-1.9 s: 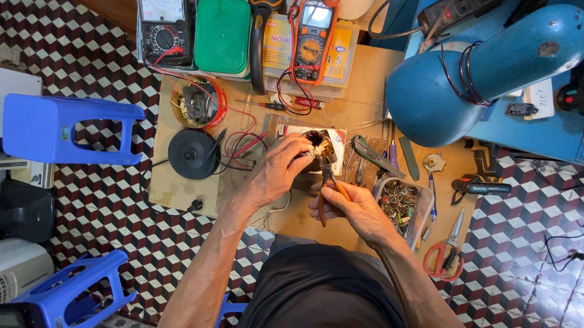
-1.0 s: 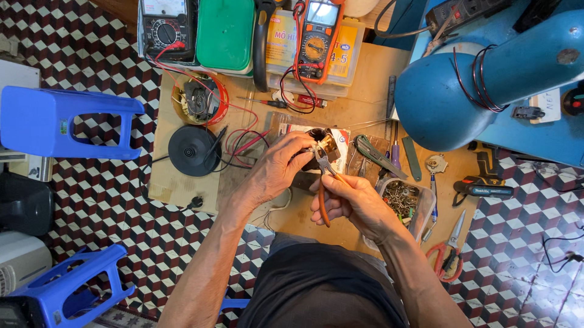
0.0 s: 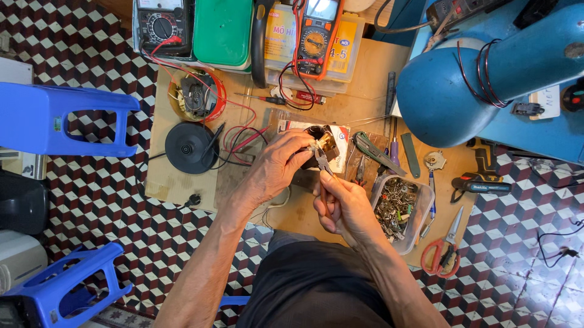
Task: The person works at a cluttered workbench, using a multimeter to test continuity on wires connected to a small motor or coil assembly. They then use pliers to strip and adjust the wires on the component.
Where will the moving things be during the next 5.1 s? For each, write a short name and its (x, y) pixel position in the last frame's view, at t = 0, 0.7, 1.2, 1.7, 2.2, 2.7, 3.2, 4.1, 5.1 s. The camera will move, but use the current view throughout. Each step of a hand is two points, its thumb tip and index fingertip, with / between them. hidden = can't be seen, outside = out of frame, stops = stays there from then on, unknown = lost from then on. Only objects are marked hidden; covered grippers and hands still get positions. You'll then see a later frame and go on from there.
orange-handled cutting pliers: (326, 170) (325, 172) (331, 175) (340, 170) (310, 195) (378, 218) (362, 215) (338, 172) (336, 172)
left hand: (309, 153)/(311, 141) (311, 157)/(311, 144) (315, 161)/(314, 149) (319, 154)/(317, 144) (322, 162)/(320, 151) (325, 161)/(321, 150) (353, 189)/(355, 181) (322, 156)/(321, 144) (321, 156)/(319, 147)
right hand: (329, 174)/(318, 192) (324, 175)/(320, 199) (335, 179)/(327, 202) (337, 173)/(337, 196) (306, 205)/(314, 223) (372, 216)/(361, 226) (359, 219)/(347, 226) (337, 174)/(327, 188) (338, 173)/(333, 191)

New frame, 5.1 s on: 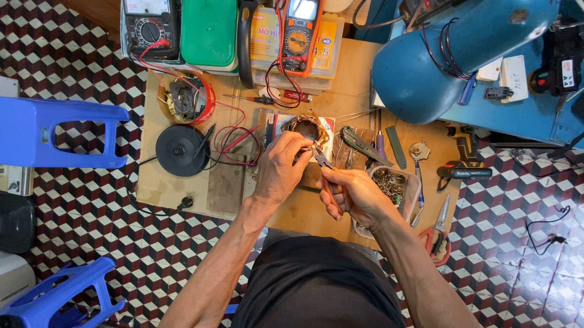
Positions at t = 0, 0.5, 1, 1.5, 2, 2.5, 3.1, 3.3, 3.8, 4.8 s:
orange-handled cutting pliers: (326, 167) (325, 165) (343, 166) (340, 172) (334, 164) (332, 168) (331, 167) (331, 167) (332, 167) (351, 168)
left hand: (310, 152)/(308, 143) (310, 152)/(307, 143) (311, 151)/(306, 143) (305, 140)/(306, 136) (307, 144)/(309, 134) (316, 153)/(311, 141) stops
right hand: (327, 167)/(324, 186) (331, 167)/(327, 185) (343, 166)/(333, 180) (332, 174)/(328, 192) (336, 171)/(324, 174) (335, 171)/(325, 184) (334, 168)/(325, 184) (336, 168)/(326, 183) (334, 168)/(332, 187) (347, 169)/(340, 186)

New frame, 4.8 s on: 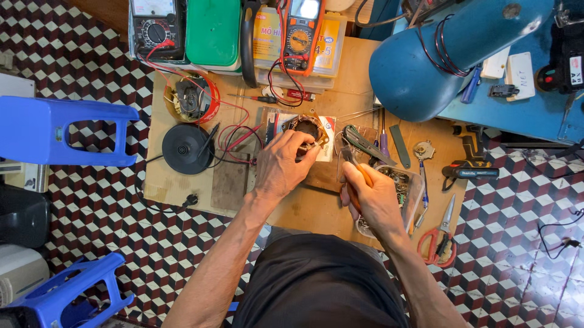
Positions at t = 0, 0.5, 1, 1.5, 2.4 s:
orange-handled cutting pliers: (353, 166) (356, 186) (355, 193) (352, 178) (340, 126)
left hand: (316, 147)/(309, 141) (313, 135)/(310, 136) (310, 132)/(307, 132) (310, 135)/(304, 134) (314, 156)/(310, 146)
right hand: (348, 166)/(342, 184) (351, 186)/(343, 200) (349, 194)/(344, 206) (341, 179)/(340, 189) (333, 121)/(327, 131)

